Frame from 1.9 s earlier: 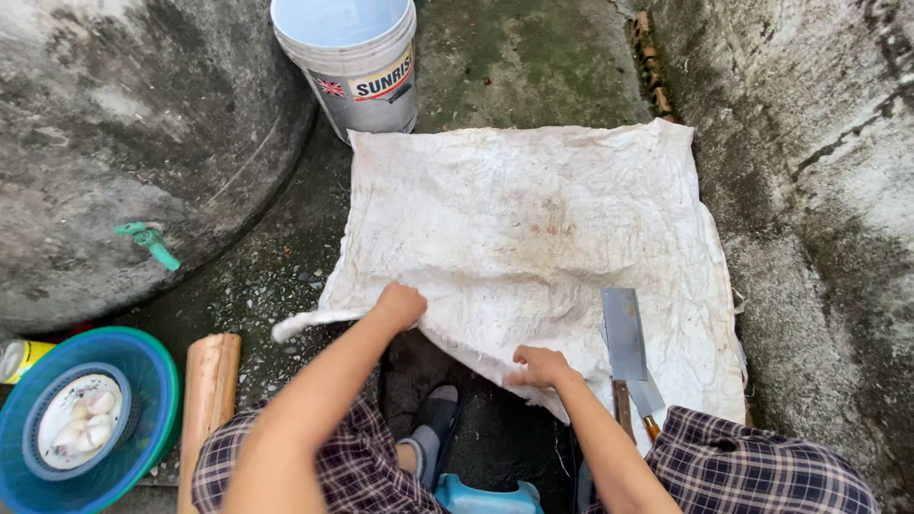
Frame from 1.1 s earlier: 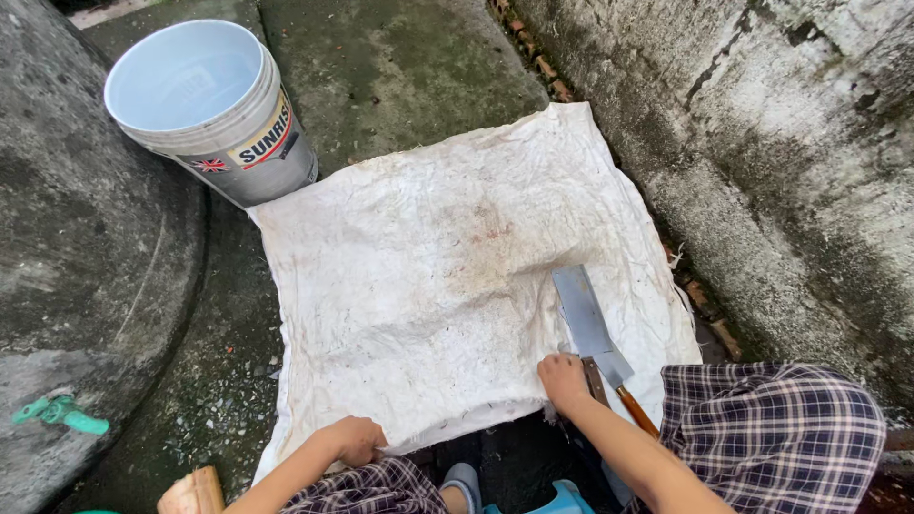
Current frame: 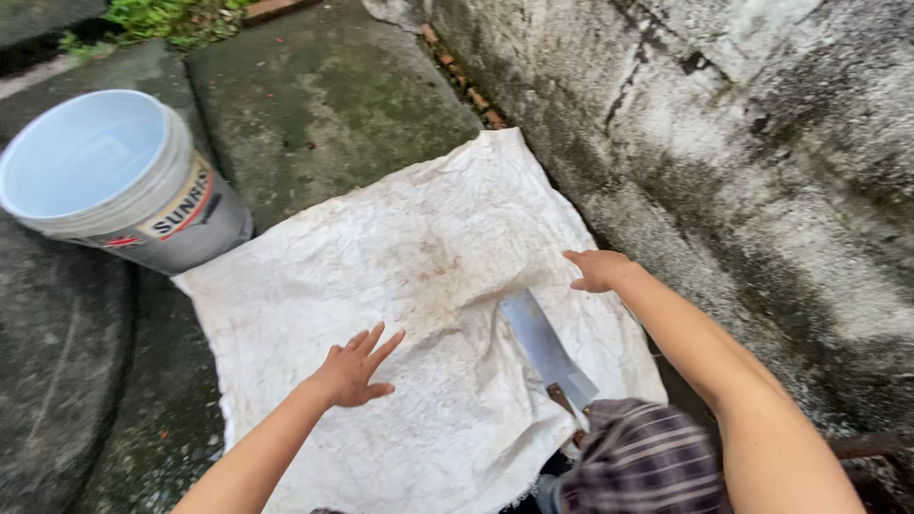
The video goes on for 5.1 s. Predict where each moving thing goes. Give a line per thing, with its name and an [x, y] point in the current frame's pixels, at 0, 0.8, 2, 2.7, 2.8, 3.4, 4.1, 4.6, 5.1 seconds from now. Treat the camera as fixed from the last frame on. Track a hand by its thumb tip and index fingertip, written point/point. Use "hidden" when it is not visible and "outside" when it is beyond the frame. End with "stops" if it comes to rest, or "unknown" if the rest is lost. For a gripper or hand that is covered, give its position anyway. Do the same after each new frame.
white woven sack: [421, 328] [410, 316] [469, 311] [469, 311] [469, 311] [469, 311] [469, 311] [469, 311] [456, 313]
dark cutting board: hidden hidden outside [767, 484] [768, 486] outside [497, 327] [416, 350] [401, 383]
left hand: [389, 394]/[399, 338] [495, 424]/[494, 379] [405, 401]/[399, 373] [643, 439]/[673, 415] [658, 448]/[703, 425] [548, 395]/[573, 361] [317, 401]/[303, 369] [336, 423]/[293, 412] [310, 434]/[271, 438]
right hand: [573, 288]/[563, 252] [615, 337]/[595, 302] outside/[791, 506] [800, 473]/[822, 468] [817, 499]/[843, 498] outside [536, 330]/[545, 329] [425, 381]/[428, 391] [457, 419]/[449, 372]

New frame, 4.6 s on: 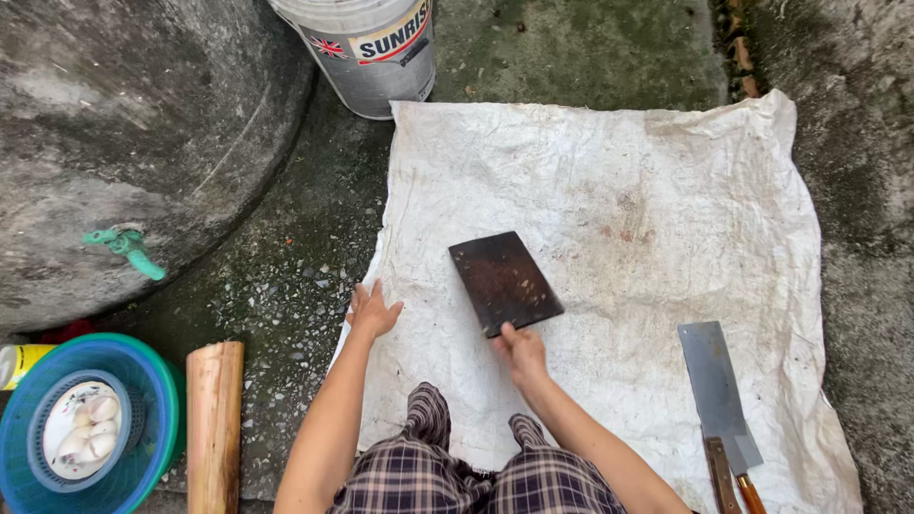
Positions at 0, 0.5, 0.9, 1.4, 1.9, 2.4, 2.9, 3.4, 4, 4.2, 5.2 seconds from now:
dark cutting board: [506, 284] [477, 304] [474, 303] [473, 300] [473, 300] [473, 300] [473, 300] [473, 300] [473, 300] [473, 300] [525, 324]
long banana stem: [214, 433] [214, 433] [214, 433] [214, 433] outside outside outside [330, 412] [424, 357] [432, 353] [450, 389]
left hand: [406, 303]/[377, 273] [382, 299]/[350, 283] [358, 319]/[345, 320] [421, 366]/[403, 335] [299, 392]/[244, 394] [312, 389]/[276, 411] [356, 412]/[299, 390] [443, 338]/[389, 293] [478, 344]/[436, 294] [475, 344]/[435, 299] [461, 381]/[435, 337]
right hand: [501, 317]/[499, 327] [509, 365]/[524, 321] [499, 357]/[494, 305] [539, 438]/[522, 413] [526, 264]/[511, 241] [440, 344]/[430, 327] [456, 376]/[454, 364] [408, 433]/[397, 402] [448, 381]/[434, 386] [501, 344]/[486, 352] [562, 308]/[570, 305]

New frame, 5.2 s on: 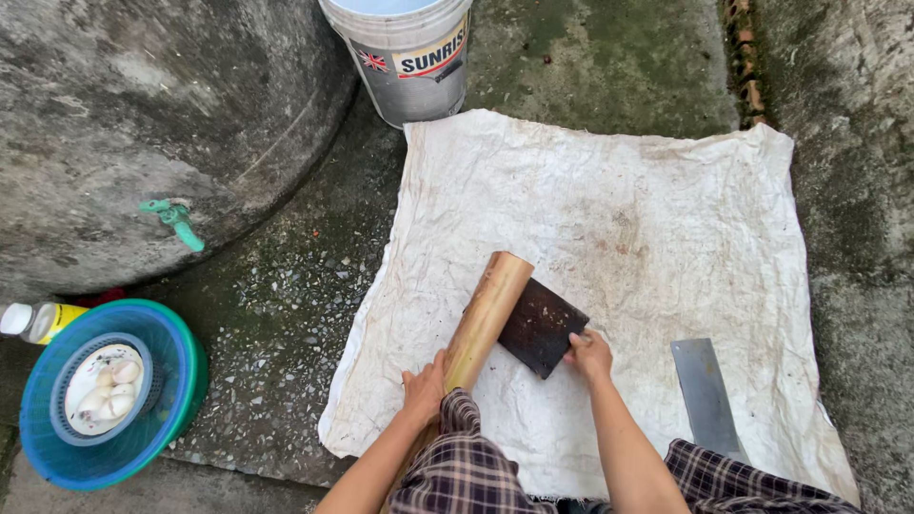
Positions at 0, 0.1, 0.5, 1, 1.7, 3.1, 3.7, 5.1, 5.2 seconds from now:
dark cutting board: [531, 323] [531, 324] [512, 290] stops
long banana stem: [457, 368] [447, 382] [461, 377] [460, 373] [397, 390] [434, 334] [437, 325] [360, 406] [360, 405]
orange-handled knife: hidden hidden hidden hidden [728, 450] [728, 450] [719, 474] [536, 309] [534, 309]
left hand: [463, 388]/[441, 343] [463, 401]/[439, 349] [461, 434]/[436, 369] [428, 454]/[415, 390] [419, 397]/[425, 342] [460, 348]/[457, 285] [456, 346]/[452, 282] [486, 307]/[459, 290] [483, 309]/[458, 291]
right hand: [568, 324]/[576, 323] [570, 318]/[591, 317] [460, 336]/[515, 314] [474, 336]/[515, 310] [537, 345]/[543, 328] [662, 435]/[680, 417] [690, 510]/outside [564, 420]/[553, 379] [562, 421]/[552, 379]

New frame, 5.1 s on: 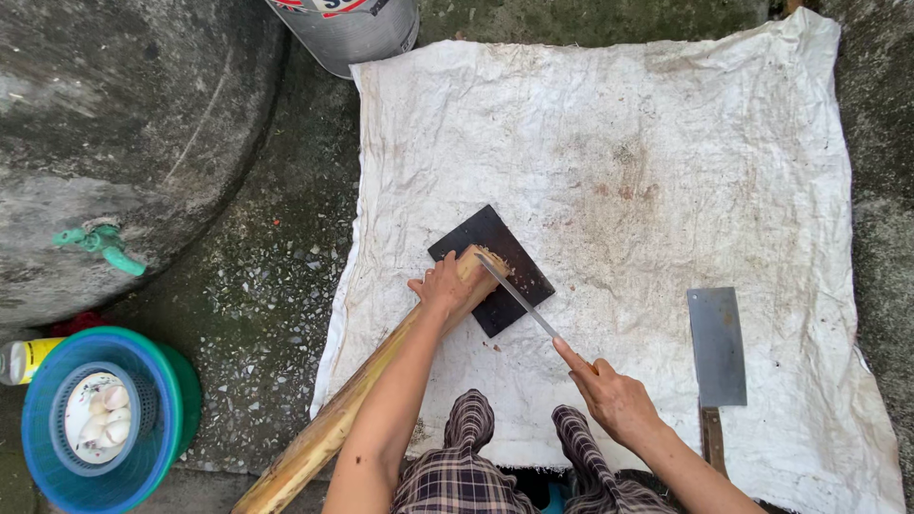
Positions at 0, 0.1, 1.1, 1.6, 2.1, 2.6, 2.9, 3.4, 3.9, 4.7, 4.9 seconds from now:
long banana stem: [366, 388] [366, 387] [374, 375] [370, 373] [366, 377] [367, 378] [364, 379] [372, 371] [377, 365] [367, 377] [367, 378]
orange-handled knife: [523, 303] [521, 302] [503, 272] [509, 255] [524, 296] [519, 299] [492, 268] [514, 285] [506, 266] [523, 305] [523, 307]
right hand: [573, 380]/[559, 341] [572, 381]/[558, 341] [537, 348]/[527, 312] [535, 323]/[526, 285] [563, 369]/[553, 330] [567, 373]/[546, 334] [537, 341]/[517, 302] [558, 361]/[544, 324] [527, 320]/[542, 281] [550, 366]/[559, 356] [552, 368]/[560, 356]

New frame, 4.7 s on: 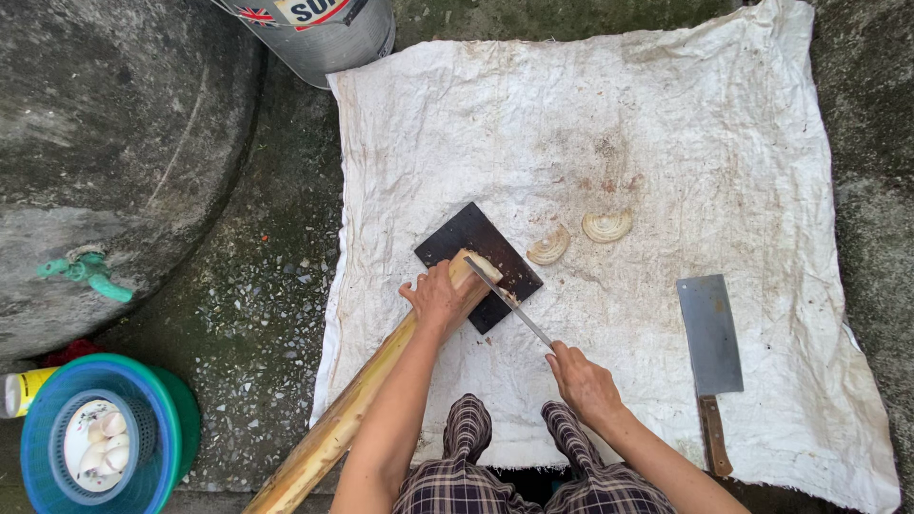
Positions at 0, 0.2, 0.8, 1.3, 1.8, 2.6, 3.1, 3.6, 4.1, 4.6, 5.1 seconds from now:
orange-handled knife: [514, 307] [515, 309] [473, 262] [496, 287] [481, 265] [522, 317] [501, 296] [513, 292] [524, 318] [477, 267] [518, 300]
left hand: [475, 279]/[448, 266] [474, 280]/[448, 265] [480, 281]/[449, 267] [475, 277]/[443, 262] [476, 280]/[444, 262] [485, 292]/[457, 274] [489, 291]/[460, 273] [496, 293]/[464, 278] [487, 289]/[461, 278] [485, 279]/[452, 260] [488, 284]/[456, 269]
right hand: [549, 362]/[556, 352] [551, 365]/[557, 352] [505, 313]/[516, 312] [522, 331]/[535, 329] [502, 301]/[517, 298] [556, 373]/[566, 365] [531, 348]/[543, 340] [547, 348]/[556, 340] [555, 372]/[565, 364] [503, 307]/[514, 301] [549, 355]/[563, 351]

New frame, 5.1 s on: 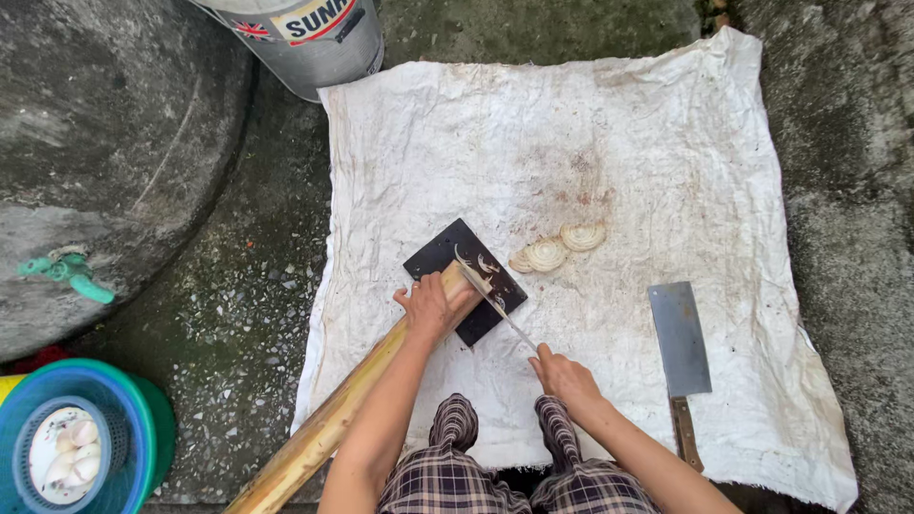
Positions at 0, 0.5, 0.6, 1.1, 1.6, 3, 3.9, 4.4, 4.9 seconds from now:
orange-handled knife: [500, 308] [472, 279] [472, 279] [502, 285] [493, 316] [481, 275] [492, 319] [447, 264] [486, 307]
right hand: [530, 362]/[544, 358] [490, 318]/[505, 311] [493, 320]/[509, 315] [528, 343]/[535, 330] [529, 370]/[534, 354] [502, 318]/[509, 311] [528, 375]/[533, 358] [472, 312]/[483, 307] [518, 361]/[528, 352]

